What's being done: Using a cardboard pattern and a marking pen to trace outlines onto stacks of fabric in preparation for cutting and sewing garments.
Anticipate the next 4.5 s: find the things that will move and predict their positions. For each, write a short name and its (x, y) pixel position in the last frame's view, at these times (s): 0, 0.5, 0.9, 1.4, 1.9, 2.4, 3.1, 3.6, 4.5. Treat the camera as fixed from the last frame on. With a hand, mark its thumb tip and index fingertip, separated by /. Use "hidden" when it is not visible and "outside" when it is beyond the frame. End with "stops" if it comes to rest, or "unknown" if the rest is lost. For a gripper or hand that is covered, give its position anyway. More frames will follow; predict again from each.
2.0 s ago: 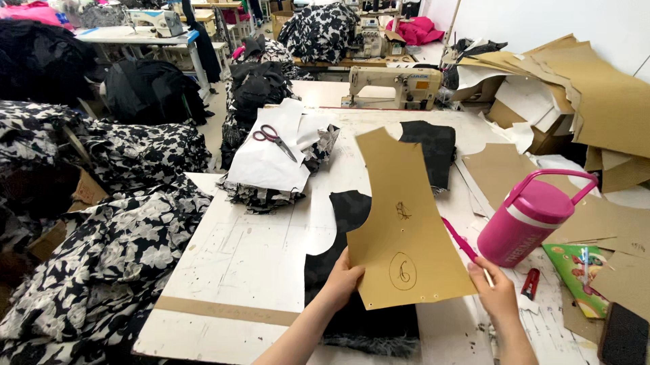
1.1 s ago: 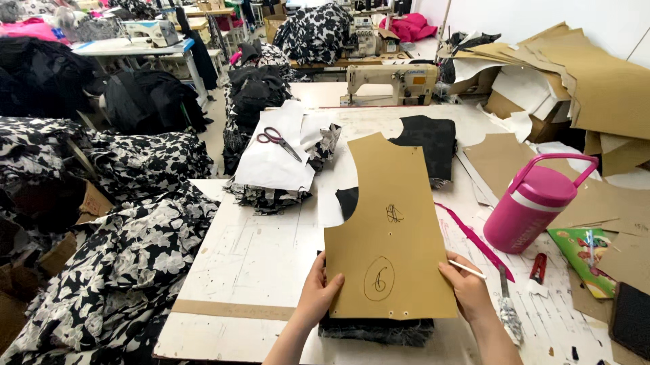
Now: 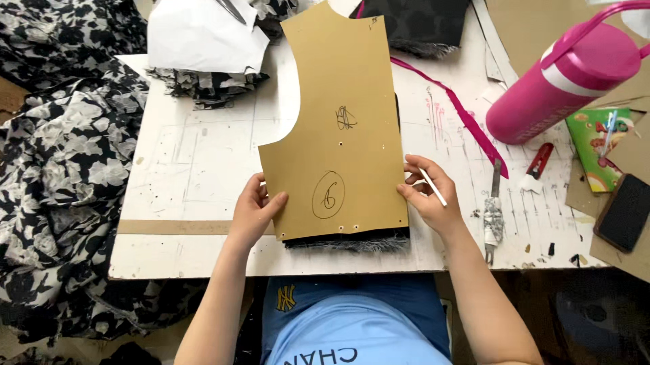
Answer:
tan cardboard pattern marked 6: (340, 137) (344, 151) stops
white marking pen: (433, 187) (423, 200) (422, 205) (421, 204) (418, 207) (420, 171) (346, 168) (292, 235) (356, 228)
left hand: (286, 194)/(279, 176) (291, 201)/(281, 182) (294, 205)/(284, 185) stops
right hand: (397, 187)/(410, 158) (392, 200)/(403, 174) (392, 205)/(402, 179) (395, 207)/(408, 179) (396, 209)/(404, 185) (405, 166)/(400, 156) (333, 177)/(331, 175) (290, 239)/(292, 238) (348, 231)/(347, 235)

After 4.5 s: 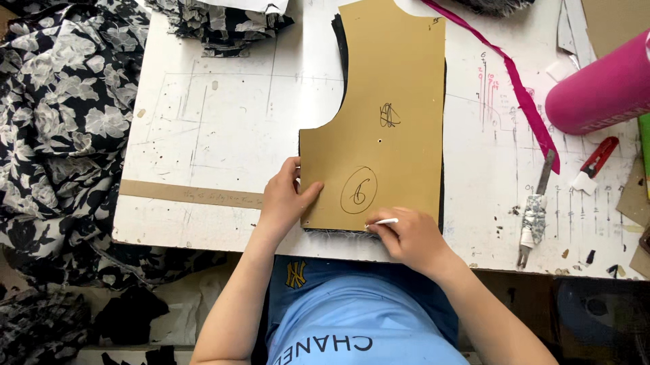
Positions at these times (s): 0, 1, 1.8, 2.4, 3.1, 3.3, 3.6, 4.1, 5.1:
tan cardboard pattern marked 6: (381, 134) (381, 133) (378, 133) (202, 65) (330, 79) (379, 111) (384, 130) stops
white marking pen: (383, 222) (455, 208) (484, 204) (400, 186) (457, 123) (474, 165) (465, 187) (472, 187) (323, 210)
black floral fabric piece: hidden hidden hidden (378, 130) (332, 41) stops
left hand: (319, 187)/(307, 166) (319, 186)/(306, 165) (310, 183)/(302, 165) (171, 172)/(154, 160) (264, 167)/(250, 154) (316, 177)/(303, 159) (321, 183)/(308, 166) stops
right hand: (373, 224)/(371, 228) (431, 215)/(427, 215) (452, 204)/(452, 209) (378, 195)/(387, 186) (429, 99)/(415, 96) (435, 169)/(455, 142) (427, 186)/(447, 164) (444, 177)/(462, 161) (317, 222)/(314, 221)

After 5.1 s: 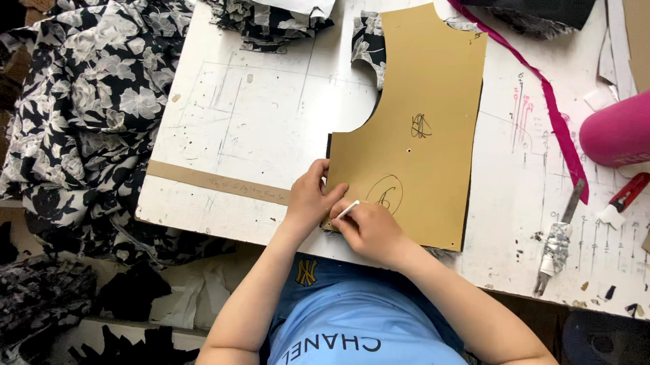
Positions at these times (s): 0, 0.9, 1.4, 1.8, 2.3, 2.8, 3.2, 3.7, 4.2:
tan cardboard pattern marked 6: (411, 143) (411, 144) (410, 143) (385, 126) (174, 65) (387, 100) (418, 138) (412, 146) (412, 146)
white marking pen: (344, 212) (398, 234) (426, 237) (475, 195) (438, 173) (500, 136) (496, 189) (507, 184) (427, 146)
black floral fabric piece: (425, 219) (425, 219) (425, 219) (425, 219) (398, 165) (364, 59) stops
left hand: (344, 188)/(335, 169) (342, 188)/(333, 169) (343, 187)/(333, 169) (307, 175)/(302, 158) (149, 191)/(121, 178) (299, 178)/(285, 163) (344, 184)/(332, 167) (341, 189)/(330, 173) (343, 190)/(332, 173)
right hand: (337, 223)/(334, 221) (385, 234)/(391, 239) (406, 236)/(409, 240) (458, 179)/(447, 175) (414, 177)/(416, 176) (459, 132)/(464, 115) (459, 182)/(471, 164) (493, 167)/(508, 149) (414, 155)/(414, 150)

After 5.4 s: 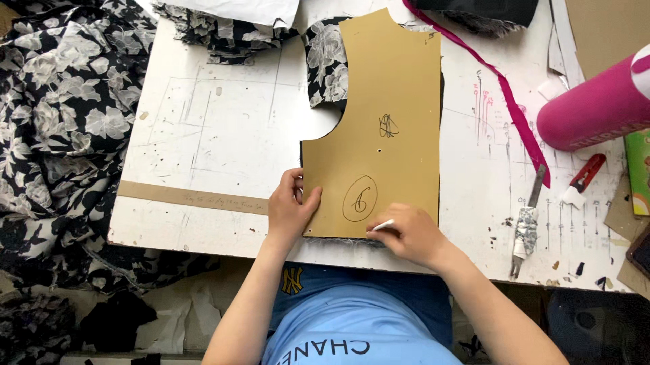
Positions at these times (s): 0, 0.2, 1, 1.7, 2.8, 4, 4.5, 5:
tan cardboard pattern marked 6: (380, 143) (380, 143) (304, 96) (230, 70) (382, 145) stops
white marking pen: (382, 225) (398, 219) (419, 181) (437, 38) (448, 187) (361, 163) (332, 201) (325, 214)
black floral fabric piece: (403, 230) (403, 230) (403, 230) (373, 61) (327, 64) stops
left hand: (317, 191)/(305, 176) (316, 191)/(305, 176) (233, 177)/(223, 166) (191, 186)/(171, 176) (315, 188)/(307, 178) stops
right hand: (367, 233)/(372, 233) (382, 231)/(387, 232) (396, 182)/(392, 172) (414, 39)/(430, 17) (419, 184)/(438, 166) (347, 178)/(345, 168) (324, 217)/(321, 211) (313, 226)/(322, 227)

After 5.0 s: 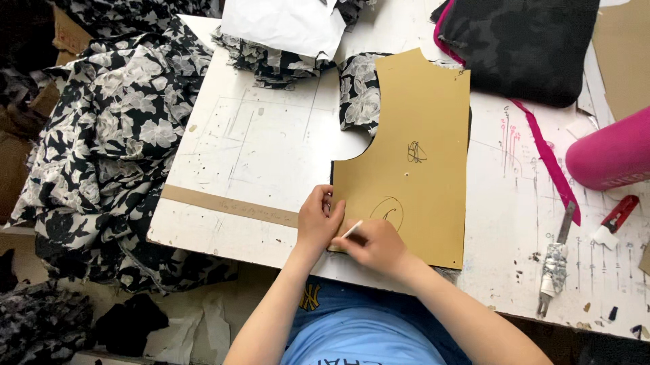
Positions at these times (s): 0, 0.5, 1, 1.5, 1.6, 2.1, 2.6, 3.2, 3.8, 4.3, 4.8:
tan cardboard pattern marked 6: (408, 167) (406, 168) (406, 168) (350, 127) (296, 104) (255, 111) (395, 151) (404, 171) (406, 174) (399, 166) (394, 175)
white marking pen: (349, 231) (408, 246) (426, 253) (455, 200) (421, 211) (450, 98) (494, 195) (478, 225) (459, 185) (410, 158) (416, 164)
black floral fabric piece: (422, 206) (422, 206) (422, 206) (422, 206) (409, 200) (402, 114) (357, 93) stops
left hand: (341, 204)/(334, 194) (339, 203)/(333, 194) (339, 205)/(332, 195) (279, 192)/(273, 183) (240, 191)/(227, 184) (210, 202)/(195, 198) (315, 199)/(311, 190) (334, 206)/(327, 199) (340, 207)/(332, 198) (338, 204)/(330, 195) (332, 203)/(330, 200)
right hand: (337, 242)/(346, 243) (396, 250)/(394, 252) (414, 254)/(412, 261) (426, 201)/(428, 191) (395, 237)/(404, 210) (429, 88)/(430, 87) (454, 201)/(468, 171) (443, 229)/(458, 206) (449, 184)/(442, 180) (397, 172)/(405, 173) (406, 175)/(404, 174)

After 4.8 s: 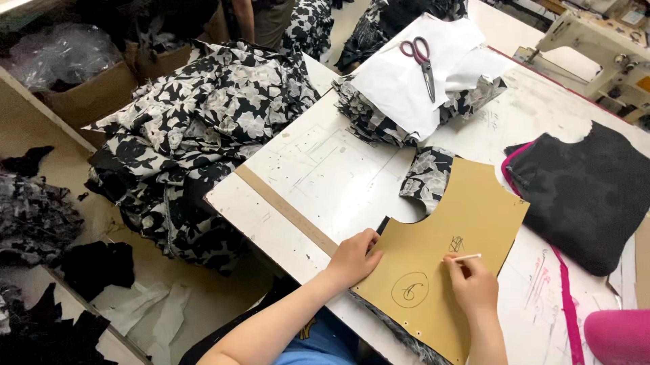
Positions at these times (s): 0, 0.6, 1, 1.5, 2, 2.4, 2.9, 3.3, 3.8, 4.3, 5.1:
tan cardboard pattern marked 6: (445, 255) (452, 256) (452, 255) (451, 257) (450, 256) (428, 213) (322, 132) (414, 196) (453, 258) stops
white marking pen: (462, 258) (386, 286) (413, 288) (421, 328) (440, 345) (503, 325) (474, 288) (528, 249) (499, 341) (517, 319) (397, 271)
black floral fabric piece: (577, 296) (577, 296) (577, 296) (577, 296) (577, 296) (577, 296) (463, 271) (510, 208) (434, 179) stops
left hand: (379, 252)/(377, 248) (381, 254)/(377, 244) (382, 254)/(379, 245) (381, 256)/(378, 249) (380, 255)/(378, 248) (345, 225)/(346, 217) (268, 185)/(259, 181) (332, 219)/(327, 209) (379, 253)/(375, 246) stops
right hand: (449, 261)/(447, 260) (373, 290)/(370, 286) (397, 287)/(395, 287) (410, 327)/(411, 329) (429, 340)/(423, 335) (491, 309)/(482, 298) (451, 280)/(452, 277) (510, 227)/(508, 225) (471, 321)/(492, 316) (500, 306)/(500, 292) (381, 286)/(381, 276)

